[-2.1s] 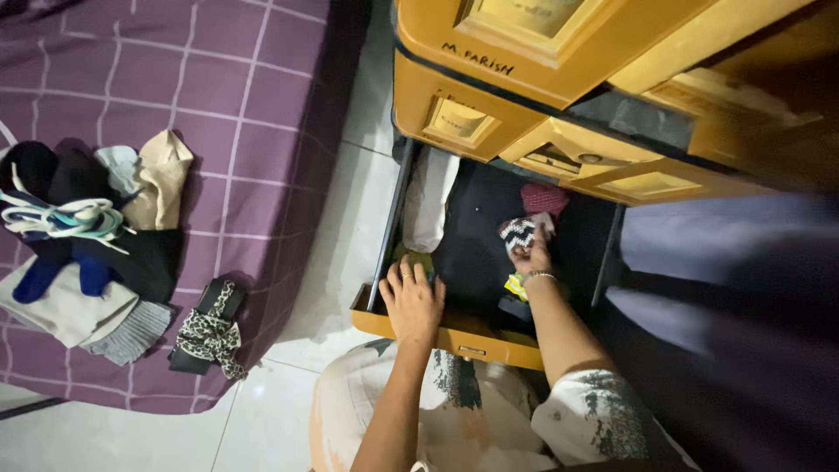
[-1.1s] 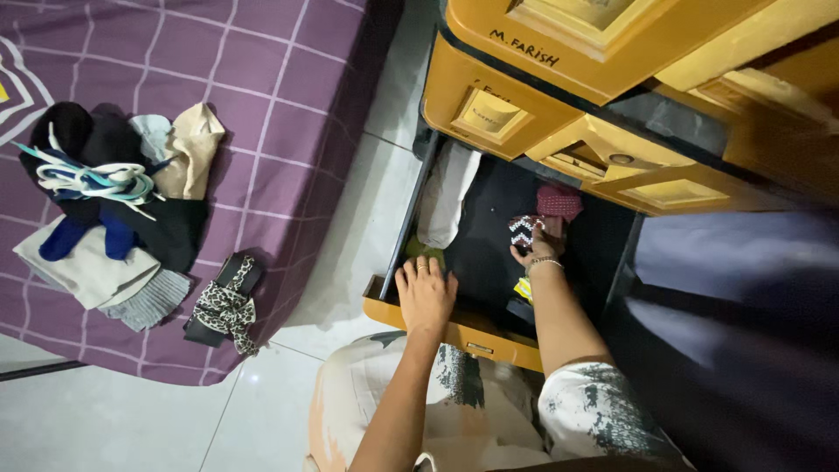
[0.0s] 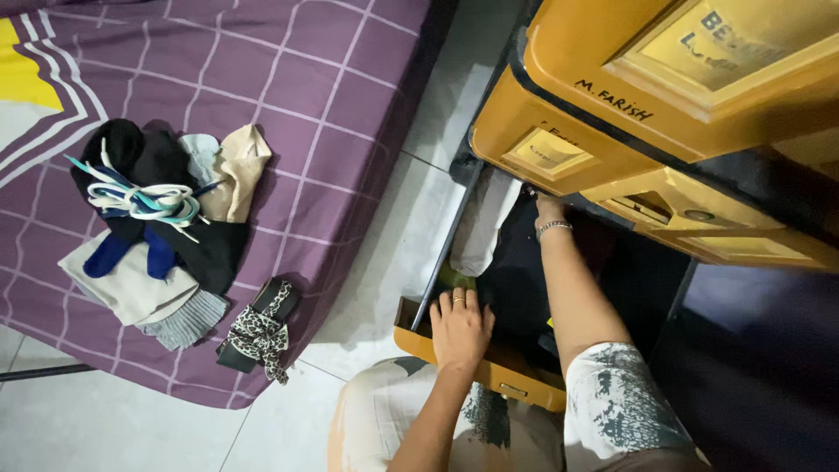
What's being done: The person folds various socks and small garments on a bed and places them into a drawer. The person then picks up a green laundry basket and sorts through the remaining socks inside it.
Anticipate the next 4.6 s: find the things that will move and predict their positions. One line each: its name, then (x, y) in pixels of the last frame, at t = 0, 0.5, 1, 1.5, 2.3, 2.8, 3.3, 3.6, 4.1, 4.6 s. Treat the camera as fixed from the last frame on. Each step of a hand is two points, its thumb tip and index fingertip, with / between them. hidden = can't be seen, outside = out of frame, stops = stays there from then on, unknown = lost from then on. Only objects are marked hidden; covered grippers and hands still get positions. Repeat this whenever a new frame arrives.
black belt with leopard-print bow: (258, 329) (258, 329) (267, 312) (290, 333) (202, 264) stops
white and gray sock bundle: (142, 291) (142, 291) (142, 291) (146, 323) (188, 339) (293, 445) (467, 415) (515, 407) (608, 423) (579, 435)
left hand: (488, 308)/(469, 293) (488, 313)/(473, 301) (271, 346)/(255, 339) (192, 322)/(123, 339) (197, 324)/(187, 335) outside/(244, 406) (438, 384)/(453, 355) (498, 381)/(496, 368) (554, 381)/(568, 362) (540, 379)/(561, 358)
right hand: (539, 171)/(547, 165) (532, 187)/(541, 172) (358, 264)/(353, 255) (284, 324)/(303, 288) (287, 276)/(294, 242) (327, 394)/(323, 352) (488, 393)/(514, 352) (533, 440)/(533, 386) (679, 383)/(663, 355) (580, 465)/(613, 413)

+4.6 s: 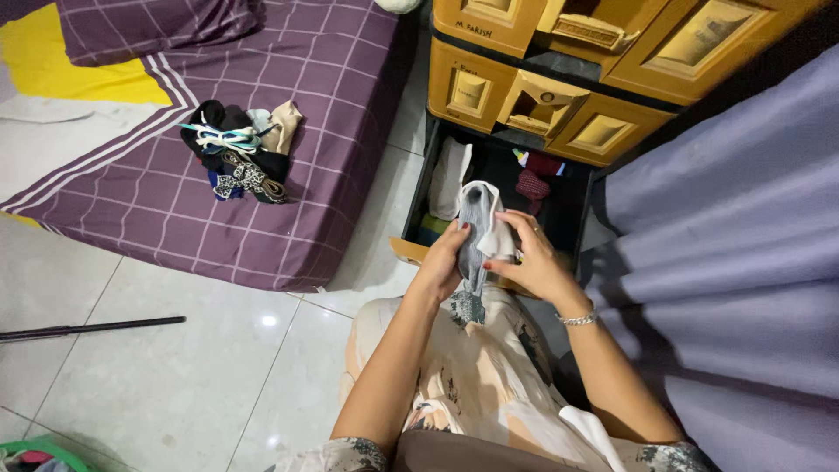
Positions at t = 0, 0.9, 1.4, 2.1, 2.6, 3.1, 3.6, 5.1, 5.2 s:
black belt with leopard-print bow: (250, 178) (250, 178) (250, 178) (250, 178) (250, 178) (286, 186) (493, 183) hidden hidden
white and gray sock bundle: (481, 231) (470, 248) (484, 204) (464, 177) (441, 174) stops
left hand: (467, 228)/(480, 217) (470, 249)/(462, 233) (420, 231)/(402, 212) (417, 236)/(402, 221) (391, 234)/(378, 218) (287, 249)/(277, 241) (390, 232)/(383, 220) (417, 234)/(407, 213) (417, 235)/(407, 214)
right hand: (490, 264)/(500, 217) (503, 235)/(501, 225) (498, 228)/(490, 201) (440, 197)/(442, 177) (387, 152)/(382, 147) (297, 193)/(304, 181) (506, 187)/(497, 174) (473, 156)/(488, 145) (472, 156)/(486, 148)

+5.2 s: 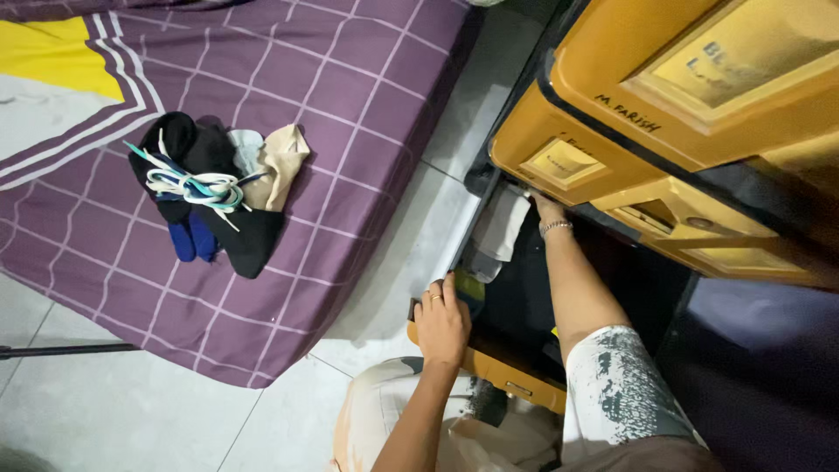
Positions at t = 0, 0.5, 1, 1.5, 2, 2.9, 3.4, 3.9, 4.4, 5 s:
white and teal shoelace bundle: (194, 186) (194, 186) (191, 196) (391, 210) (568, 220) (535, 191) (550, 186) stops
black ankle sock: (249, 239) (249, 239) (249, 239) (249, 239) (249, 239) (249, 239) (249, 239) (238, 271) (296, 328) (278, 327)
beige ankle sock: (278, 168) (278, 168) (278, 168) (278, 168) (278, 168) (278, 168) (278, 168) (309, 217) (331, 254) (334, 247)
left hand: (456, 302)/(446, 274) (419, 293)/(404, 273) (341, 292)/(285, 265) (310, 289)/(263, 277) (452, 293)/(437, 271) (454, 296)/(439, 279) (312, 285)/(258, 282) (300, 287)/(281, 273) (269, 336)/(251, 324) (207, 349)/(202, 334)
right hand: (527, 178)/(544, 168) (463, 224)/(459, 218) (221, 217)/(207, 179) (413, 238)/(409, 217) (567, 229)/(581, 216) (522, 196)/(540, 182) (376, 211)/(372, 200) (248, 280)/(242, 250) (355, 241)/(352, 235) (332, 224)/(340, 212)

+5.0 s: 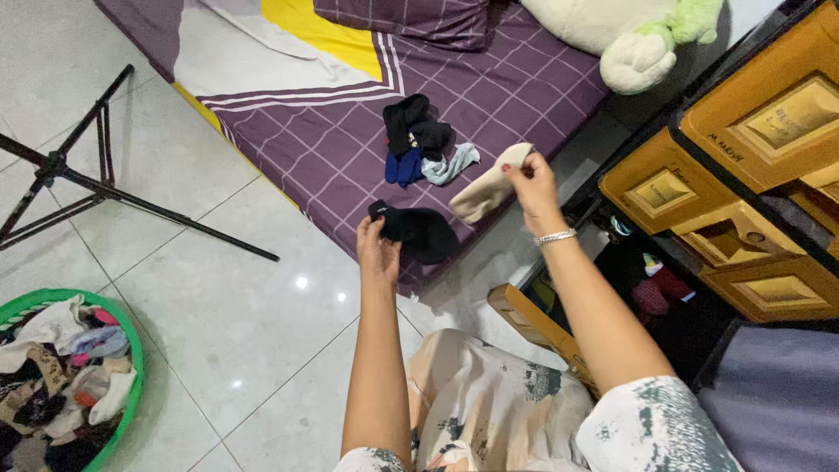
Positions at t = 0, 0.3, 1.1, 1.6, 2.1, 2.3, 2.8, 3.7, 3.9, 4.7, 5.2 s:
black ankle sock: (417, 231) (433, 228) (481, 196) stops
beige ankle sock: (490, 185) (535, 175) (448, 207) (440, 212) stops
light blue sock: (450, 164) (450, 164) (450, 164) (446, 156) (479, 168) (493, 194) (519, 247) (543, 296) (542, 297) (538, 295) (538, 283)
left hand: (379, 218)/(371, 211) (427, 202)/(415, 175) (383, 226)/(372, 213) (422, 222)/(409, 201) (426, 213)/(416, 197) (439, 207)/(449, 193) (522, 265)/(520, 250) (515, 283)/(505, 273) (529, 296)/(524, 290) (539, 305)/(538, 298) (522, 280)/(510, 269)
right hand: (501, 167)/(508, 162) (550, 174)/(550, 158) (429, 222)/(420, 197) (470, 163)/(460, 154) (481, 152)/(481, 163) (502, 179)/(496, 192) (522, 260)/(529, 255) (539, 299)/(549, 284) (546, 293)/(561, 282) (559, 277)/(562, 270) (535, 290)/(548, 286)

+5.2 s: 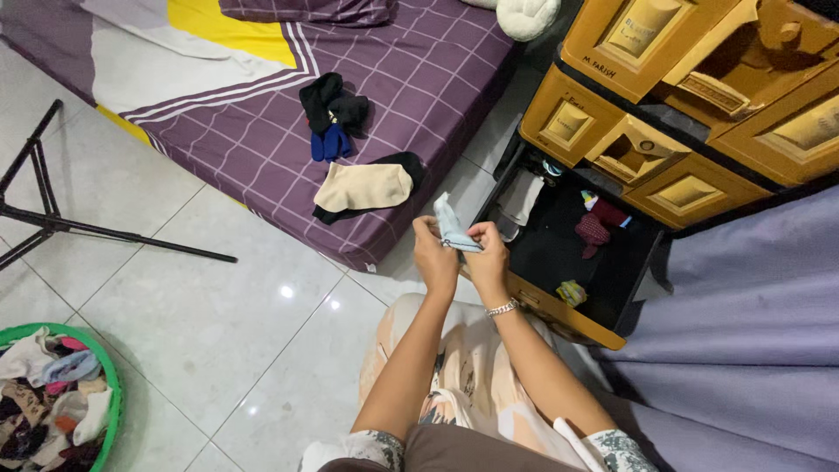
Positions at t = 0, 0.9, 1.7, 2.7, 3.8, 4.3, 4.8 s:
light blue sock: (452, 227) (465, 238) (472, 240) (460, 228) (440, 238) (426, 236) (447, 227)
left hand: (446, 231)/(433, 224) (452, 249)/(449, 242) (462, 229)/(468, 234) (400, 215)/(408, 220) (368, 245)/(373, 251) (363, 250)/(364, 254) (448, 231)/(447, 233)
right hand: (461, 239)/(471, 232) (467, 233)/(477, 234) (482, 237)/(479, 221) (505, 230)/(505, 236) (493, 204)/(503, 214) (474, 210)/(483, 211) (451, 224)/(448, 214)

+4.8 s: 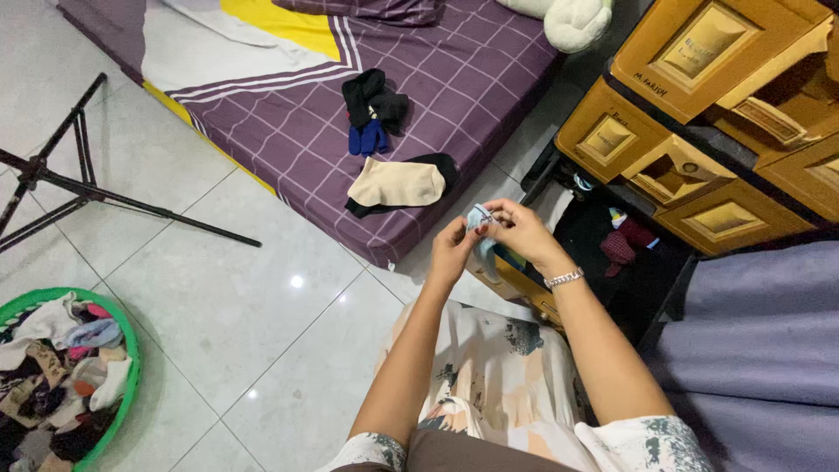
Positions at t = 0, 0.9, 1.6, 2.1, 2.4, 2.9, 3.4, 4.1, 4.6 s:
light blue sock: (481, 226) (434, 207) (405, 174) stops
charcoal sock: (389, 109) (389, 109) (389, 102) (418, 123) (450, 180) (486, 222) (498, 244) (488, 258) (479, 259)
left hand: (480, 230)/(479, 231) (423, 191)/(415, 184) (398, 190)/(374, 166) (375, 177)/(356, 161) (444, 191)/(437, 181) (456, 213)/(466, 217) (474, 227)/(483, 233) (477, 240)/(483, 242) (467, 225)/(469, 233)
right hand: (486, 223)/(483, 213) (454, 240)/(448, 228) (394, 129)/(399, 117) (446, 129)/(444, 129) (471, 192)/(469, 191) (511, 221)/(509, 213) (526, 224)/(520, 227) (498, 253)/(496, 244) (499, 253)/(484, 252)

